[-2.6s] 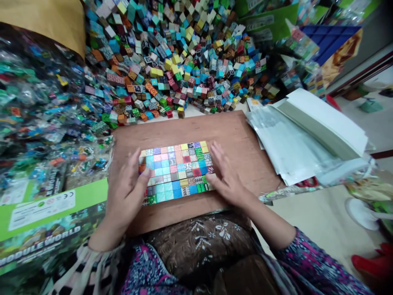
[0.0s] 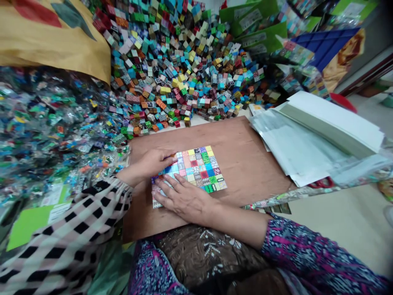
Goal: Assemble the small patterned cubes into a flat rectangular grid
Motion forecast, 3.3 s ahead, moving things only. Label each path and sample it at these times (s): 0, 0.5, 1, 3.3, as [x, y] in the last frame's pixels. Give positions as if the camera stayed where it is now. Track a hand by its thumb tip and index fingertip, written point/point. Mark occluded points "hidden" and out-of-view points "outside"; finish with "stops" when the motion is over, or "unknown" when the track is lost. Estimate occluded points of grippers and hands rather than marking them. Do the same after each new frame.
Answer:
left hand: [176, 158]/[178, 154] [173, 151]/[174, 148] [174, 158]/[173, 155] [154, 163]/[153, 154]
right hand: [166, 202]/[152, 193] [167, 202]/[153, 193] [166, 197]/[155, 185] [212, 152]/[211, 140]

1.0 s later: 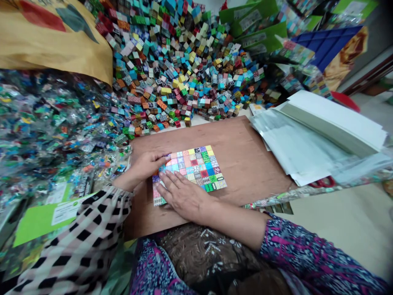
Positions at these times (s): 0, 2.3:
left hand: [175, 157]/[173, 155] [155, 162]/[154, 154]
right hand: [166, 197]/[156, 184] [212, 151]/[211, 140]

